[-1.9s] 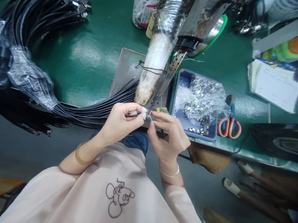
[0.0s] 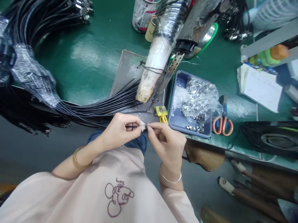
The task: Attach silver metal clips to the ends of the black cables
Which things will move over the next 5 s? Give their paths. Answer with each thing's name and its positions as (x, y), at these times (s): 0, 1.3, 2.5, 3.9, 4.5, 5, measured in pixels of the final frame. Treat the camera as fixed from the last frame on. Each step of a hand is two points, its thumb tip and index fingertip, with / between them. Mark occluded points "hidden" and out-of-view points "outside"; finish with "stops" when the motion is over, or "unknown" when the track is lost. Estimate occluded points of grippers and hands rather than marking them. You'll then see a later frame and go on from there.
black cable: hidden (132, 123) (137, 125) (131, 120) (134, 114) (134, 115)
silver metal clip: hidden (189, 118) (149, 123) (147, 118) (149, 112) (149, 114)
thin silver solder wire: hidden (179, 80) (179, 80) (162, 105) (165, 99) (166, 98)
left hand: (142, 128)/(142, 133) (142, 124)/(140, 129) (141, 123)/(140, 130) (145, 121)/(147, 123) (146, 113)/(147, 117) (146, 115)/(146, 119)
right hand: (148, 127)/(146, 128) (190, 114)/(192, 120) (153, 120)/(148, 128) (164, 124)/(166, 126) (150, 117)/(150, 119) (150, 119)/(151, 123)

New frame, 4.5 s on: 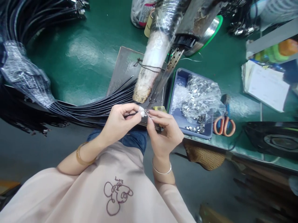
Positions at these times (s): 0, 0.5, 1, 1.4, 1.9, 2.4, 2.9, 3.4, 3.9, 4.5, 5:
black cable: (131, 115) (131, 116) (134, 135) hidden hidden hidden hidden hidden hidden hidden hidden
black cable: hidden hidden hidden hidden hidden (128, 120) (131, 126) (132, 124) (130, 123) (129, 118) (131, 116)
silver metal clip: (146, 113) (146, 115) (145, 139) hidden hidden hidden hidden hidden hidden hidden hidden
silver metal clip: hidden hidden hidden hidden (193, 118) (172, 131) (147, 125) (146, 121) (146, 122) (147, 118) (146, 116)
thin silver solder wire: (163, 99) (164, 99) (185, 68) (185, 68) (185, 68) (168, 90) (155, 107) (152, 108) (151, 110) (157, 105) (159, 102)
left hand: (143, 114)/(144, 118) (143, 116)/(143, 120) (140, 138)/(139, 145) (122, 117)/(125, 112) (134, 114)/(135, 119) (141, 124)/(140, 126) (142, 127)/(142, 132) (143, 122)/(143, 127) (144, 124)/(143, 129) (142, 120)/(144, 124) (144, 119)/(143, 123)
right hand: (148, 119)/(148, 120) (148, 121)/(148, 124) (222, 148)/(229, 147) (193, 118)/(195, 123) (192, 119)/(196, 123) (179, 125)/(186, 133) (153, 124)/(151, 125) (148, 122)/(147, 123) (155, 123)/(150, 122) (150, 124)/(149, 125) (149, 122)/(146, 125)

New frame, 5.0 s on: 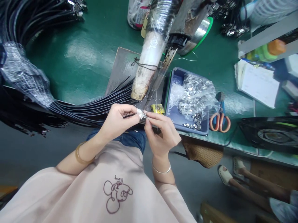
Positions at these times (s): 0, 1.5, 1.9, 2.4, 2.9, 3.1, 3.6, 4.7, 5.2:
black cable: (129, 114) (131, 110) (131, 109) (131, 112) (127, 118) (128, 122) (129, 116) (130, 117) (131, 125)
silver metal clip: (144, 113) (144, 111) (145, 110) (145, 112) (144, 118) (144, 119) (143, 114) (145, 113) (146, 124)
left hand: (142, 116)/(141, 120) (142, 111)/(144, 113) (141, 111)/(145, 113) (141, 114)/(143, 117) (143, 119)/(141, 124) (143, 123)/(141, 125) (141, 116)/(139, 119) (140, 115)/(141, 118) (141, 123)/(138, 135)
right hand: (147, 119)/(144, 122) (146, 115)/(144, 118) (146, 114)/(144, 114) (148, 116)/(148, 118) (146, 120)/(145, 121) (146, 120)/(146, 122) (145, 118)/(143, 121) (147, 116)/(147, 118) (149, 122)/(152, 127)

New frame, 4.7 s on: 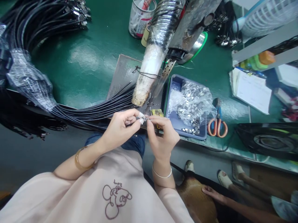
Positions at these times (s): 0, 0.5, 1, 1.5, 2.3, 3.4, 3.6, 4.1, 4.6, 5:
black cable: (131, 121) (132, 130) (131, 128) (128, 131) hidden hidden hidden hidden hidden hidden
silver metal clip: (145, 118) (147, 129) (145, 127) (143, 137) hidden hidden hidden hidden hidden hidden
silver metal clip: hidden hidden hidden hidden (187, 115) (144, 125) stops
left hand: (141, 120)/(142, 123) (142, 128)/(139, 139) (141, 129)/(141, 133) (140, 136)/(135, 142) (139, 127)/(138, 128) (136, 127)/(135, 134) stops
right hand: (148, 121)/(148, 124) (150, 128)/(153, 132) (146, 129)/(144, 131) (173, 113)/(172, 115) (190, 114)/(191, 118) (146, 125)/(147, 121) stops

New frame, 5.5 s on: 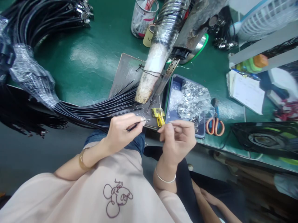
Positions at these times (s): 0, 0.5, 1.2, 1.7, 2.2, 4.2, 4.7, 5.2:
black cable: (133, 126) (133, 116) (132, 116) (133, 119) (126, 119) (132, 120) (134, 115) (130, 129)
silver metal clip: (147, 120) (147, 114) (146, 114) (146, 116) (137, 119) (144, 118) (145, 115) (145, 133)
thin silver solder wire: (161, 107) hidden hidden hidden (185, 78) stops
left hand: (142, 121)/(146, 124) (143, 115)/(146, 116) (142, 115)/(146, 116) (142, 118)/(144, 121) (136, 119)/(138, 119) (141, 118)/(138, 122) (143, 115)/(140, 118) (142, 132)/(141, 135)
right hand: (166, 122)/(167, 124) (150, 119)/(149, 122) (149, 120)/(148, 124) (150, 122)/(150, 127) (196, 124)/(195, 128) unknown

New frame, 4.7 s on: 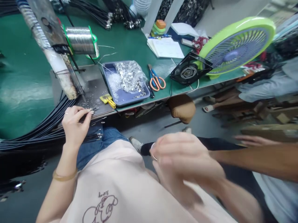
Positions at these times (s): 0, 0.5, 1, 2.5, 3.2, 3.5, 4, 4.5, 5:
black cable: (84, 115) (84, 127) (85, 122) hidden hidden hidden hidden hidden hidden
black cable: hidden hidden hidden (81, 122) (86, 124) (82, 124) (89, 124) (79, 119) (80, 119)
silver metal clip: (95, 110) (99, 122) (98, 119) hidden hidden hidden hidden hidden hidden
left hand: (92, 110)/(92, 114) (95, 123)/(96, 126) (97, 118)/(95, 121) (92, 116)/(93, 118) (92, 117)/(97, 119) (91, 117)/(95, 120) (94, 119)/(95, 125) (89, 117)/(90, 119) (89, 115)/(91, 118)

